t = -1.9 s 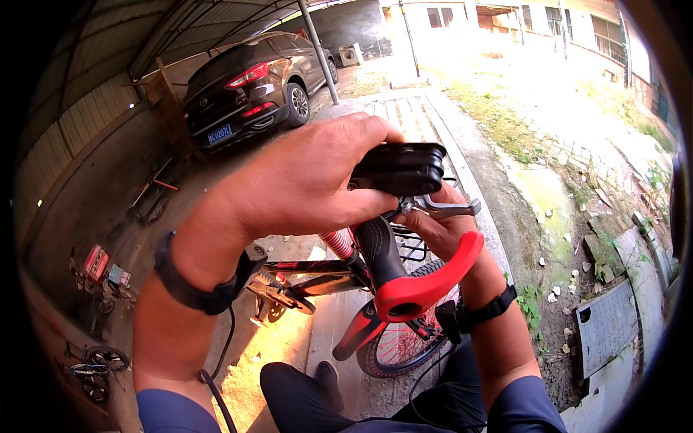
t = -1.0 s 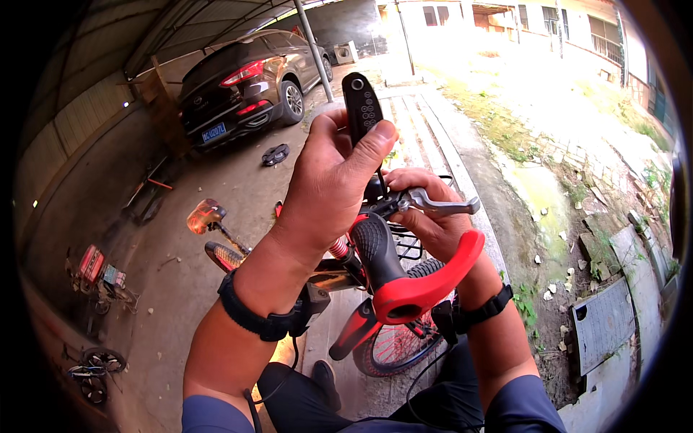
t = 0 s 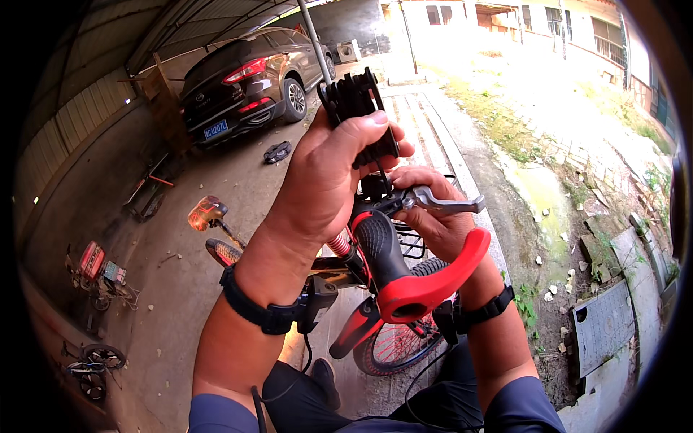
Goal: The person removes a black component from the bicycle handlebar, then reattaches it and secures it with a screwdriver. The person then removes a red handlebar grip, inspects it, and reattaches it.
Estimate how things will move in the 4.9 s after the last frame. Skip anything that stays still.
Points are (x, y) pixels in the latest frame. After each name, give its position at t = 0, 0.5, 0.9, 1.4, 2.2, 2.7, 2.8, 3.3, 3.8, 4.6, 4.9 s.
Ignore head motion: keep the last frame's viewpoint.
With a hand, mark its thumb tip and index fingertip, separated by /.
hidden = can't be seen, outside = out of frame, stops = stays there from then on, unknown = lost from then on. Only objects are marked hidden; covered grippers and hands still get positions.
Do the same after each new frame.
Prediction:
black folding multi-tool: (360, 117) (364, 116) (370, 118) (359, 116) (349, 121) (349, 115) (353, 122) (353, 121) (350, 117) (337, 136) (350, 125)
left hand: (381, 115)/(383, 113) (349, 105)/(383, 102) (385, 119)/(378, 103) (376, 104)/(380, 96) (379, 106)/(359, 92) (391, 105)/(356, 74) (377, 93)/(356, 73) (378, 109)/(373, 103) (372, 125)/(377, 107) (361, 116)/(354, 92) (356, 119)/(360, 90)

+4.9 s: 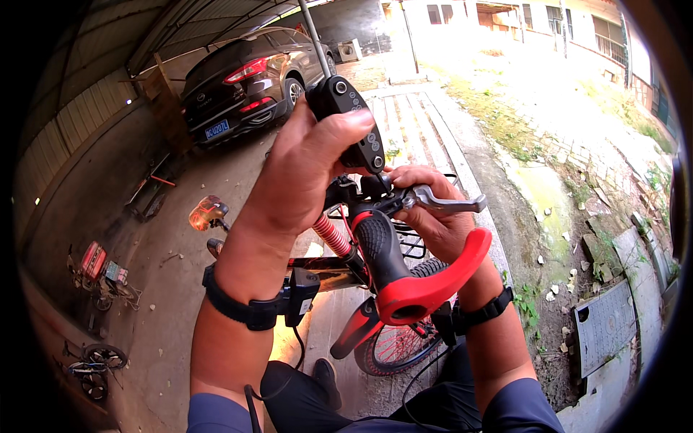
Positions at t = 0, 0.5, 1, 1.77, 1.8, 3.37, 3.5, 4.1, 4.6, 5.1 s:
black folding multi-tool: (349, 124) (351, 121) (296, 135) hidden hidden hidden hidden hidden hidden hidden
left hand: (355, 118)/(359, 90) (368, 93)/(368, 97) (302, 74)/(316, 105) (373, 199)/(383, 189) (375, 200)/(386, 190) (381, 196)/(383, 192) stops

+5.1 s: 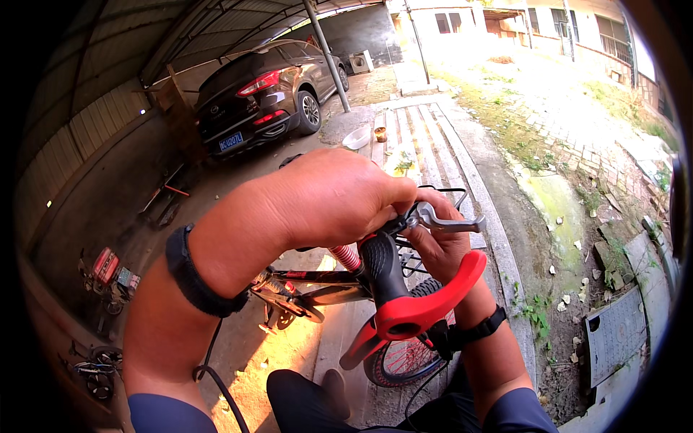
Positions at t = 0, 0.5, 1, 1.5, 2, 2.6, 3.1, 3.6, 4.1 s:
black folding multi-tool: hidden hidden (370, 140) (374, 145) (371, 147) (362, 137) (391, 141) (392, 149) (374, 159)
left hand: (388, 215)/(390, 210) (401, 121)/(385, 121) (347, 58)/(361, 85) (371, 77)/(378, 94) (378, 135)/(377, 101) (402, 156)/(377, 119) (409, 167)/(390, 113) (430, 133)/(386, 122) (403, 106)/(389, 141)

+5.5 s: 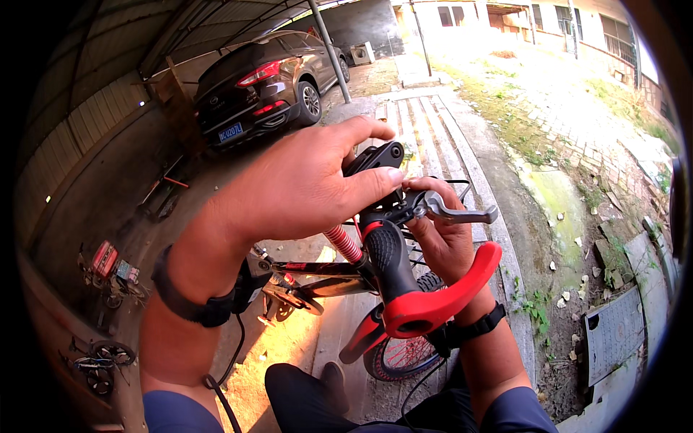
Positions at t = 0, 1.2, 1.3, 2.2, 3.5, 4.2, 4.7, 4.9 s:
left hand: (388, 181)/(377, 147) (371, 198)/(384, 198) (377, 201)/(393, 198) (388, 203)/(391, 194) (386, 203)/(394, 194) (388, 203)/(396, 196) (393, 195)/(391, 192) (389, 187)/(392, 183)

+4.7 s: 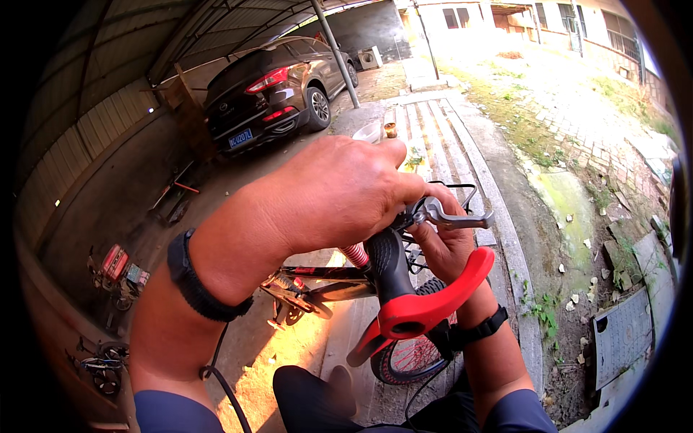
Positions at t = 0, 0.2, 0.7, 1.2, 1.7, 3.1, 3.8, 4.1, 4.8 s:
black bicycle handlebar with red-tipped grips: (383, 238) (383, 238) (375, 224) (371, 223) (373, 223) (407, 273) (398, 269) (402, 270) (395, 264)
left hand: (395, 200)/(393, 197) (391, 192)/(394, 188) (358, 361)/(386, 346) outside outside (418, 226)/(447, 218) (439, 229)/(465, 216) (416, 219)/(446, 192) (409, 227)/(425, 210)
right hand: (403, 227)/(409, 196) (404, 228)/(409, 193) (407, 221)/(414, 188) (420, 219)/(422, 186) (417, 223)/(419, 187) (403, 215)/(423, 172) (417, 225)/(427, 181) (416, 219)/(420, 191) (410, 220)/(414, 196)

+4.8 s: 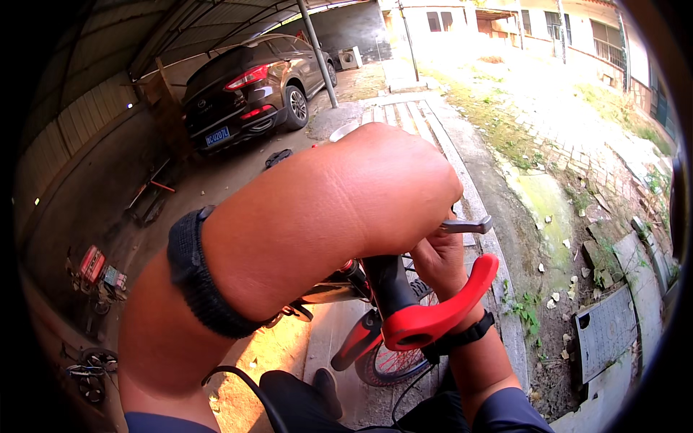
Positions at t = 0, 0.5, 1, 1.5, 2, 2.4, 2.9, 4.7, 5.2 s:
black folding multi-tool: hidden hidden hidden hidden (307, 303) (309, 338) (330, 366) hidden hidden
black bicycle handlebar with red-tipped grips: (384, 268) (377, 260) (386, 273) (394, 272) (363, 224) (363, 223) (364, 222) stops
left hand: (400, 231)/(416, 213) (405, 228)/(422, 209) (435, 241)/(424, 230) (409, 233)/(426, 206) (313, 248)/(311, 227) (309, 296)/(309, 280) (341, 330)/(339, 321) (367, 278)/(358, 272) (363, 279)/(353, 276)
right hand: (398, 223)/(402, 199) (390, 225)/(395, 197) (400, 239)/(400, 220) (400, 227)/(410, 194) (396, 228)/(406, 190) (398, 231)/(391, 215) (415, 258)/(397, 264) (423, 235)/(421, 220) (410, 231)/(409, 208)

